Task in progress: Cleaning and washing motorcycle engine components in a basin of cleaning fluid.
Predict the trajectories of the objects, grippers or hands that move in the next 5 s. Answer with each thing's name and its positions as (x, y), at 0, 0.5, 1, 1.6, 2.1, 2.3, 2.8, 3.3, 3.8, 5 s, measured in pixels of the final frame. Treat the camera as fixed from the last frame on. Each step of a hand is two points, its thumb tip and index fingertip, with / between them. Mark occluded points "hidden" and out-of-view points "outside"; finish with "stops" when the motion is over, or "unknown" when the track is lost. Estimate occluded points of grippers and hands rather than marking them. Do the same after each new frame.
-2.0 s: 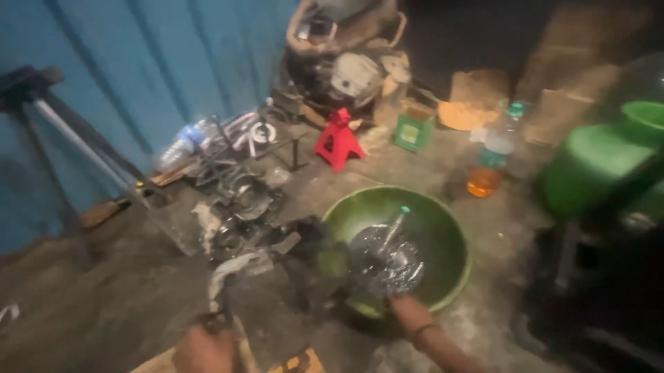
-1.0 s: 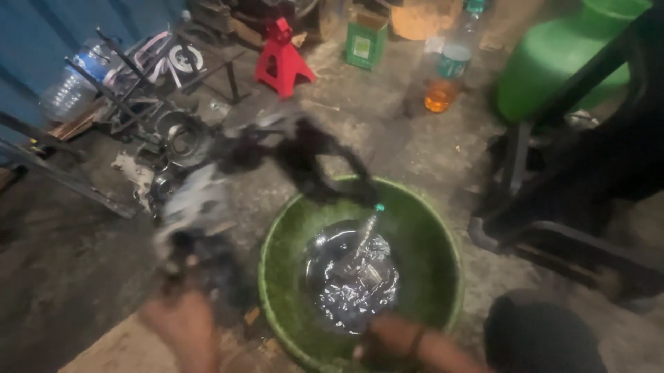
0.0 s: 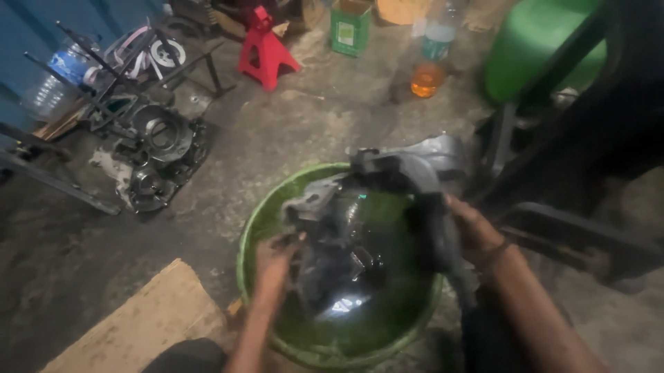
dark grey engine cover: (389, 212) (466, 172) (478, 163) (471, 174) (459, 169) (457, 172) (445, 185) (410, 190) (417, 186) (437, 171)
left hand: (305, 238)/(302, 233) (364, 265)/(357, 243) (331, 262)/(323, 244) (333, 267)/(316, 242) (345, 242)/(336, 235) (344, 258)/(340, 245) (323, 277)/(319, 267) (347, 290)/(346, 277) (337, 274)/(335, 262) (344, 253)/(342, 242)
right hand: (442, 200)/(431, 208) (495, 181)/(503, 193) (508, 180)/(501, 184) (491, 180)/(491, 157) (478, 179)/(482, 162) (475, 182)/(482, 164) (461, 189)/(479, 177) (417, 199)/(448, 151) (422, 202)/(455, 150) (439, 184)/(484, 146)

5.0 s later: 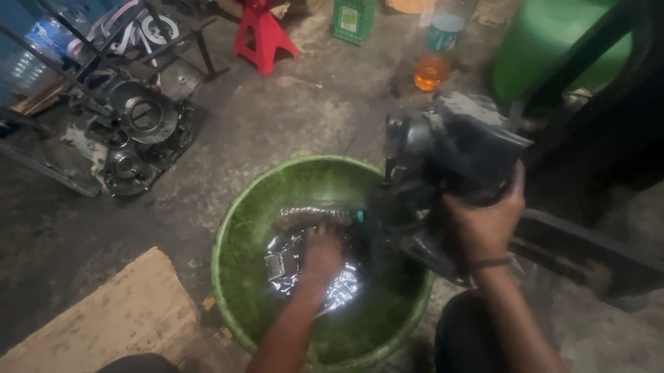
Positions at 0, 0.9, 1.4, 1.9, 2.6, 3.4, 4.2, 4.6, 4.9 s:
dark grey engine cover: (441, 171) (354, 243) (354, 226) (350, 215) (341, 218) (340, 221) (337, 221) (333, 222) (345, 204)
small scrubbing brush: (277, 266) hidden hidden (332, 235) (329, 249) (341, 258) (329, 258) (330, 247) (332, 241)
left hand: (337, 250)/(336, 237) (291, 277)/(289, 261) (305, 286)/(296, 275) (334, 239)/(324, 225) (335, 262)/(332, 244) (346, 275)/(347, 255) (340, 264)/(335, 246) (334, 244)/(322, 234) (347, 250)/(338, 238)
right hand: (443, 186)/(497, 146) (343, 240)/(383, 172) (368, 215)/(386, 166) (359, 212)/(351, 195) (344, 221)/(333, 208) (339, 229)/(339, 211) (338, 219)/(339, 200) (344, 278)/(349, 255) (362, 250)/(371, 237)

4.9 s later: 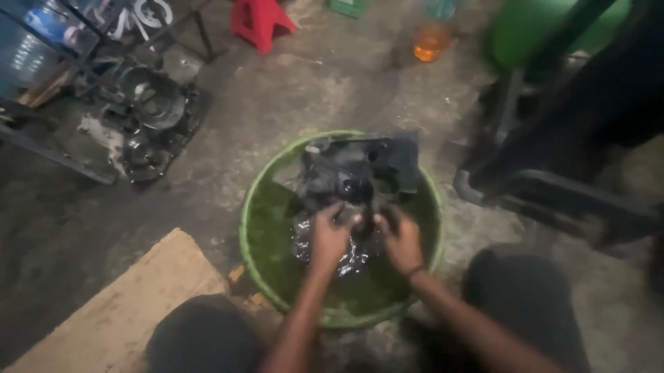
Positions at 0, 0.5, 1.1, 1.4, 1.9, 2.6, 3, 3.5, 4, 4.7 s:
dark grey engine cover: (355, 181) (328, 193) (330, 193) (332, 193) (330, 193) (344, 202) (340, 192) (333, 189) (334, 188) (339, 194)
small scrubbing brush: (345, 216) (345, 196) (360, 217) (376, 225) (349, 213) (337, 209) (345, 205) (347, 195) hidden hidden
left hand: (360, 222)/(350, 212) (354, 196)/(340, 186) (368, 210)/(358, 201) (381, 217)/(374, 212) (362, 217)/(352, 207) (354, 198)/(339, 188) (353, 195)/(338, 187) (362, 212)/(353, 191) (356, 207)/(345, 177) (383, 264)/(383, 247)
right hand: (373, 222)/(380, 210) (385, 208)/(390, 208) (387, 208)/(391, 207) (388, 209)/(389, 211) (388, 210)/(391, 209) (388, 213)/(397, 212) (387, 206)/(391, 201) (383, 207)/(386, 199) (383, 206)/(388, 202) (381, 188)/(380, 179)

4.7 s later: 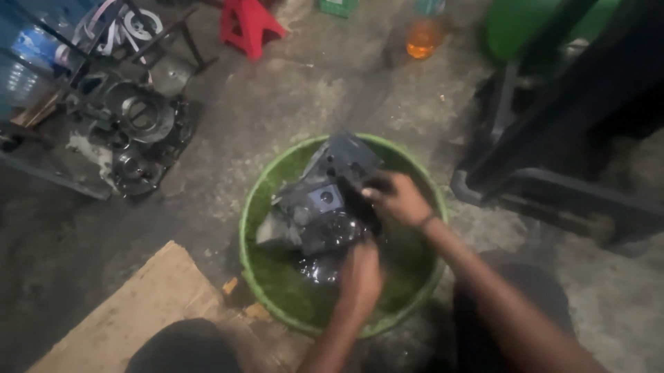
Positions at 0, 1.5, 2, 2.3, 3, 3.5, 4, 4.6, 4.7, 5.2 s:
dark grey engine cover: (324, 199) (324, 166) (317, 177) (309, 176) (318, 176) (319, 178) (316, 185) (322, 185) (321, 183) (327, 191)
small scrubbing brush: hidden (261, 207) (310, 271) (322, 216) (326, 218) (330, 222) (335, 242) hidden hidden hidden
left hand: (373, 268)/(373, 250) (270, 218)/(251, 210) (310, 269)/(306, 262) (331, 223)/(325, 213) (336, 232)/(330, 215) (333, 238)/(333, 219) (338, 247)/(341, 229) (343, 247)/(349, 226) (345, 254)/(352, 229) (342, 270)/(342, 245)
right hand: (366, 191)/(366, 181) (350, 173)/(348, 155) (339, 190)/(339, 182) (339, 189)/(339, 192) (344, 204)/(341, 202) (349, 209)/(344, 207) (350, 216)/(350, 212) (347, 210)/(349, 211) (343, 209)/(348, 210) (345, 212)/(353, 211)

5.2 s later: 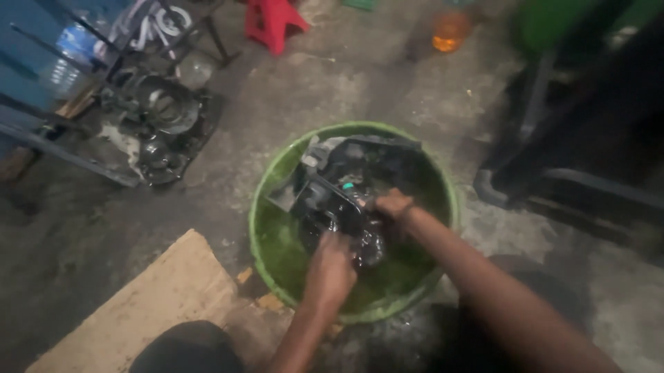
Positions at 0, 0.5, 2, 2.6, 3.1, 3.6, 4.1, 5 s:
dark grey engine cover: (337, 184) (327, 183) (327, 180) (321, 185) (323, 172) (337, 158) (341, 173) (336, 175)
small scrubbing brush: hidden hidden hidden hidden hidden (294, 193) (301, 170) hidden
left hand: (348, 263)/(348, 238) (336, 242)/(332, 222) (321, 206)/(316, 175) (285, 244)/(273, 244) (288, 232)/(283, 224) (296, 199)/(280, 194) (312, 182)/(303, 158) (292, 208)/(285, 195)
right hand: (354, 206)/(363, 205) (358, 207)/(362, 206) (358, 208)/(360, 208) (322, 183)/(323, 176) (329, 156)/(325, 147) (343, 164)/(333, 145) (336, 178)/(329, 159) (333, 185)/(325, 165)

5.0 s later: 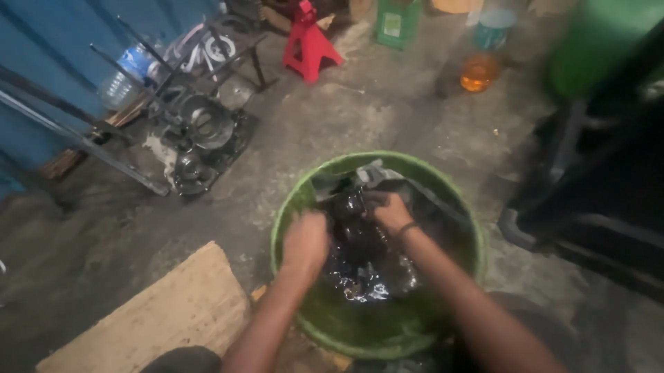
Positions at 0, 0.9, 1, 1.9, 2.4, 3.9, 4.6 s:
dark grey engine cover: (368, 207) (370, 212) (374, 212) (372, 207) (370, 208) (373, 224) (372, 224)
left hand: (325, 235)/(320, 222) (354, 250)/(345, 224) (348, 251)/(342, 225) (368, 236)/(349, 207) (364, 220)/(345, 198) (331, 232)/(327, 201) (336, 221)/(333, 195)
right hand: (365, 217)/(359, 196) (366, 218)/(360, 201) (369, 217)/(362, 202) (364, 217)/(359, 200) (366, 218)/(360, 200) (388, 192)/(387, 198) (383, 194)/(383, 198)

